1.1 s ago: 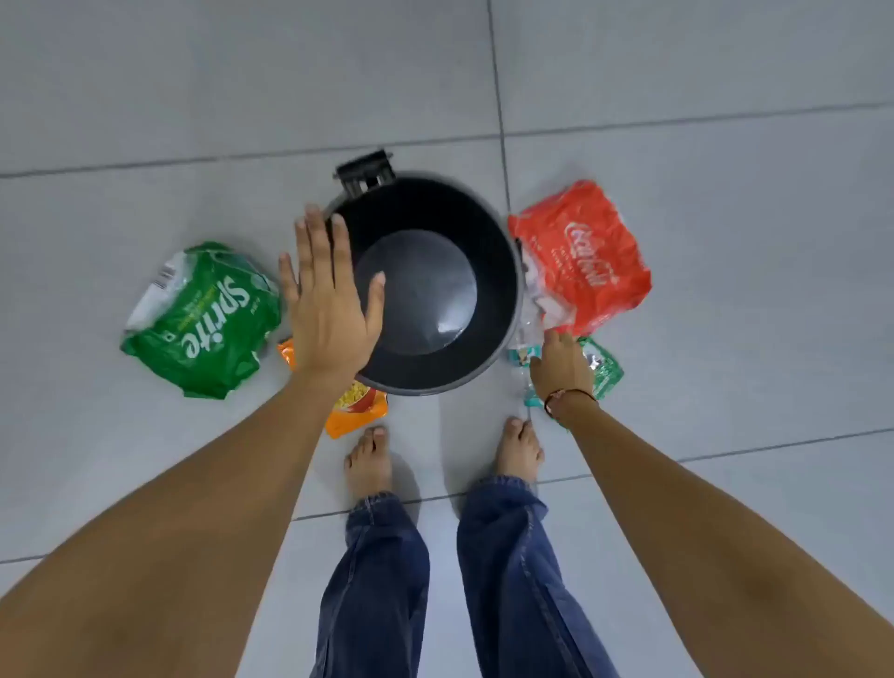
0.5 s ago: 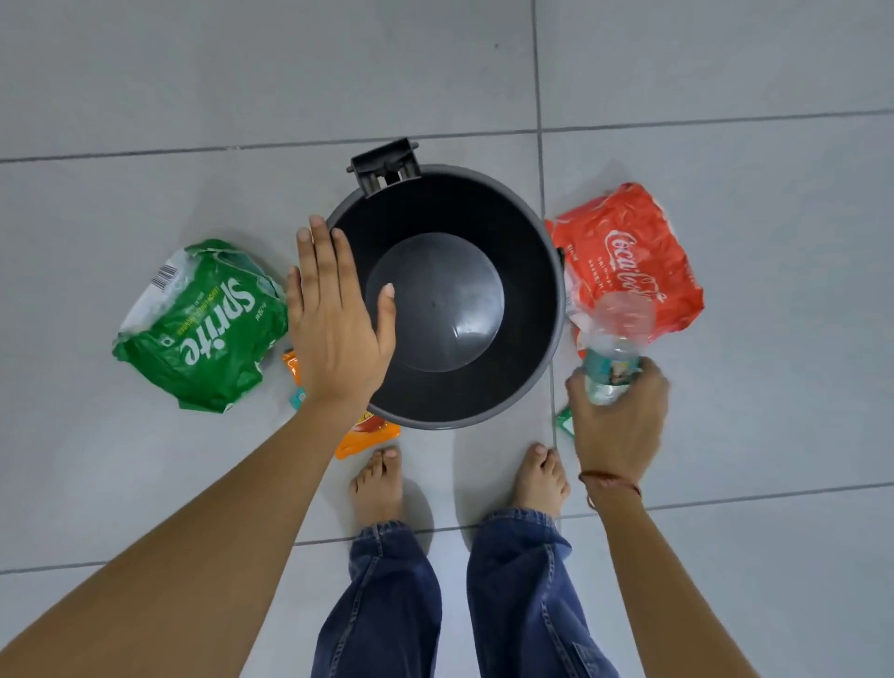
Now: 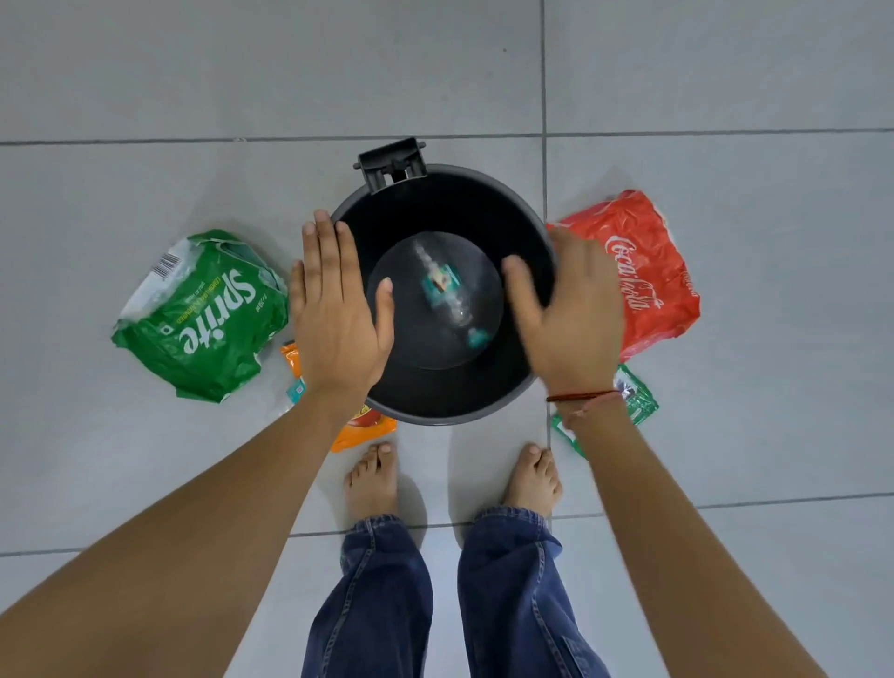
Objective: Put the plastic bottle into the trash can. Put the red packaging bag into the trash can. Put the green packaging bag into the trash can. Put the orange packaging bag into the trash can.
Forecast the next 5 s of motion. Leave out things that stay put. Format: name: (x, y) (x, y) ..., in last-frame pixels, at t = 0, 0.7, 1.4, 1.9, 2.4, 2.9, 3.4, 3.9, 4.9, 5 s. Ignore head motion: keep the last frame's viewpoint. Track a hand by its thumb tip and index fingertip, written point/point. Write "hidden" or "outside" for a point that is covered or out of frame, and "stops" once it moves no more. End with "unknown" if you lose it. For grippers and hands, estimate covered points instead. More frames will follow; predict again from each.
red Coca-Cola packaging bag: (636, 273) (637, 253) (458, 242) (372, 300) stops
small green packet: (626, 403) (626, 403) (626, 403) (626, 403) (597, 405) (510, 263) (426, 295) (434, 320) stops
clear plastic bottle with teal label: (296, 393) (296, 393) (296, 393) (296, 393) (296, 393) (296, 393) (296, 393) (296, 393) (415, 273) (438, 280)
left hand: (380, 275)/(333, 222) (379, 277)/(335, 227) (366, 274)/(324, 226) (377, 277)/(337, 226) (382, 274)/(331, 223) (380, 275)/(332, 224) (388, 277)/(334, 222) (263, 334)/(223, 315) (440, 299)/(381, 242) (456, 300)/(413, 244)
right hand: (515, 255)/(548, 231) (649, 286)/(645, 286) (394, 344)/(394, 305) (470, 277)/(469, 266) (569, 406)/(585, 430) (566, 330)/(575, 267) (402, 327)/(430, 291) (505, 253)/(549, 192) stops

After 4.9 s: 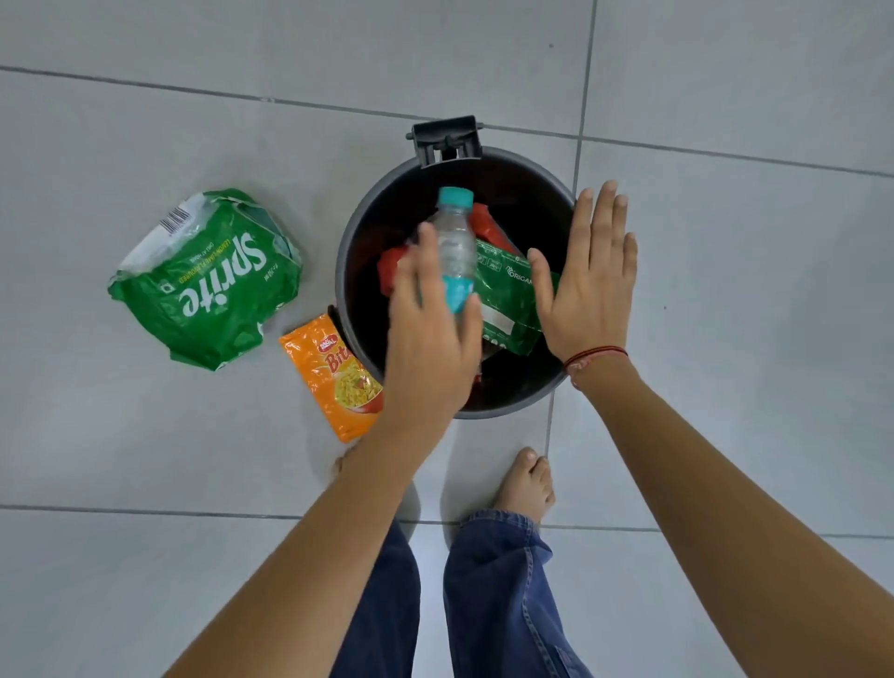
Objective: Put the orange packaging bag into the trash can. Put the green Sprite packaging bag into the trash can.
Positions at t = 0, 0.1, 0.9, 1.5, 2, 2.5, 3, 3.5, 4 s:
clear plastic bottle with teal label: (453, 254) (468, 267) (429, 289) (429, 289) hidden hidden hidden hidden hidden
orange snack packet: (337, 375) (337, 375) (344, 373) (386, 329) (438, 273) (451, 278) stops
green Sprite packaging bag: (208, 277) (208, 277) (208, 277) (208, 277) (208, 277) (208, 277) (204, 277) (323, 270) (442, 274)
left hand: (472, 286)/(419, 218) (482, 291)/(445, 226) (355, 376)/(309, 390) unknown
right hand: (540, 242)/(593, 193) (539, 243)/(593, 192) (537, 249)/(595, 191) (536, 247)/(595, 191) (543, 243)/(591, 191) (539, 242)/(592, 192) (539, 243)/(592, 190) (546, 242)/(592, 193) (558, 239)/(604, 196)

